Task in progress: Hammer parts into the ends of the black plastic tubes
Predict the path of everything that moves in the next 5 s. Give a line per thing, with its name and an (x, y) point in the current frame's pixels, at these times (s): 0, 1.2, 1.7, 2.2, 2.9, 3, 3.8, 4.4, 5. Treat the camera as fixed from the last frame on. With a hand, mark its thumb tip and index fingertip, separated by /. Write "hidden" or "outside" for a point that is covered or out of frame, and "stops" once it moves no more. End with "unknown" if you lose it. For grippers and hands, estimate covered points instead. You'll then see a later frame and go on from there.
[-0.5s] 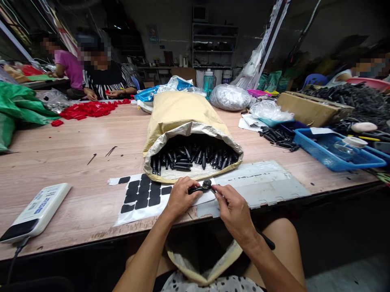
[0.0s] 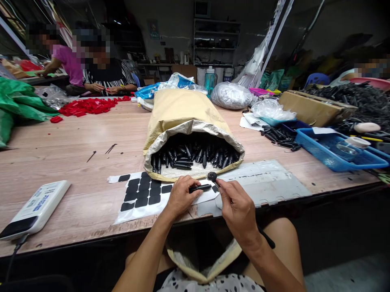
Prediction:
small hammer with black handle: (218, 185) (250, 176) (250, 176) (249, 176) (250, 175) (250, 175) (250, 176) (209, 191) (226, 185)
black plastic tube: (200, 188) (200, 187) (221, 239) hidden hidden hidden hidden hidden hidden
black plastic tube: (183, 168) (183, 168) (183, 168) (183, 168) (183, 166) (183, 167) (204, 189) (197, 189) (203, 189)
left hand: (201, 191)/(200, 187) (199, 189)/(201, 187) (218, 239)/(221, 239) (210, 247)/(214, 238) (179, 169)/(180, 166) (180, 169)/(181, 167) (202, 192)/(203, 188) (201, 191)/(202, 191) (199, 192)/(203, 188)
right hand: (222, 191)/(215, 180) (252, 179)/(251, 173) (252, 179)/(251, 173) (252, 179)/(251, 172) (252, 178)/(251, 173) (252, 179)/(251, 173) (251, 178)/(249, 171) (217, 196)/(207, 187) (230, 189)/(223, 180)

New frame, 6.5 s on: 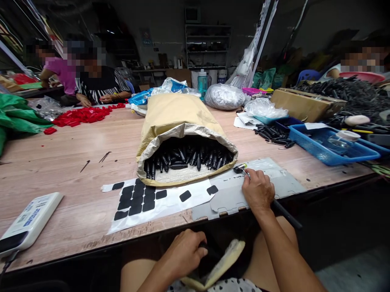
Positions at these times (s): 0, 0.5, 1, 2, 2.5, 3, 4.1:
small hammer with black handle: (246, 173) (246, 173) (246, 173) (247, 173) (217, 186) (200, 196) (244, 174)
black plastic tube: (179, 166) (179, 166) (180, 165) (194, 192) (195, 191) (189, 192) (195, 190)
right hand: (247, 176)/(247, 171) (248, 176)/(247, 171) (248, 176)/(246, 171) (249, 176)/(247, 171) (219, 189)/(214, 182) (207, 199)/(198, 190) (245, 177)/(244, 172)

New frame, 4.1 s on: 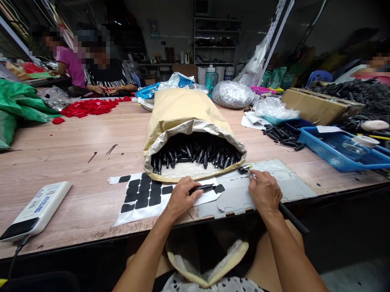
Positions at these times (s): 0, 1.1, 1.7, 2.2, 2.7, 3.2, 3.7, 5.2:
small hammer with black handle: (251, 174) (250, 174) (251, 174) (250, 175) (251, 174) (220, 188) (214, 188) (253, 176)
black plastic tube: hidden (199, 157) (199, 156) (198, 187) stops
left hand: (201, 191)/(204, 188) (205, 247)/(209, 239) (200, 160)/(199, 158) (192, 191)/(194, 189) (200, 191)/(201, 186) stops
right hand: (253, 177)/(251, 172) (252, 177)/(251, 171) (252, 177)/(250, 171) (252, 177)/(251, 171) (253, 177)/(251, 171) (224, 189)/(218, 182) (219, 190)/(212, 183) (255, 178)/(252, 173)

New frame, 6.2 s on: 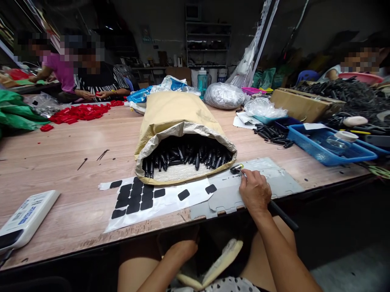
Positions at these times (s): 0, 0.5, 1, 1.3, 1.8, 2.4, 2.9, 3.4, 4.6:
small hammer with black handle: (243, 174) (243, 174) (242, 173) (243, 174) (241, 172) (201, 192) (214, 185) (252, 174) (249, 172)
black plastic tube: (197, 162) (197, 162) (197, 166) (195, 189) (195, 188) (188, 190) (195, 189) (195, 189) hidden
right hand: (244, 177)/(243, 171) (244, 177)/(243, 171) (244, 177)/(242, 171) (244, 177)/(243, 171) (242, 176)/(238, 169) (208, 193)/(199, 186) (218, 188)/(211, 181) (255, 177)/(251, 172) (251, 174)/(250, 169)

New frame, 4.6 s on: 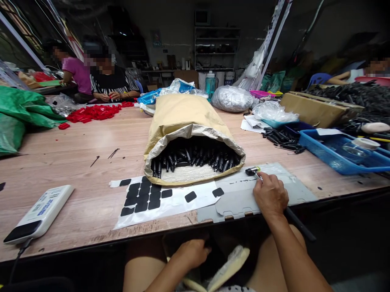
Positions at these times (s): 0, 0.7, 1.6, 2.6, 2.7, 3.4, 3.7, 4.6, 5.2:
small hammer with black handle: (258, 177) (258, 176) (258, 176) (258, 176) (260, 176) (216, 195) (210, 197) (255, 184) (254, 181)
black plastic tube: hidden hidden (196, 161) (202, 192) (202, 191) (200, 193) (199, 193) (203, 191) (204, 191)
right hand: (261, 179)/(259, 174) (260, 179)/(259, 173) (259, 179)/(259, 173) (260, 180)/(259, 174) (262, 180)/(259, 173) (222, 199)/(214, 190) (219, 201)/(210, 191) (257, 187)/(254, 181) (256, 186)/(255, 179)

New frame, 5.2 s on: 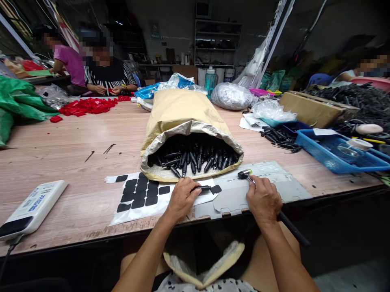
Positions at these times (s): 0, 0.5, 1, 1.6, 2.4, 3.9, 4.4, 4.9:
black plastic tube: (175, 172) (175, 172) (175, 172) (173, 170) (196, 191) (197, 192) (196, 192) (213, 261)
left hand: (200, 189)/(203, 188) (208, 247)/(212, 246) unknown

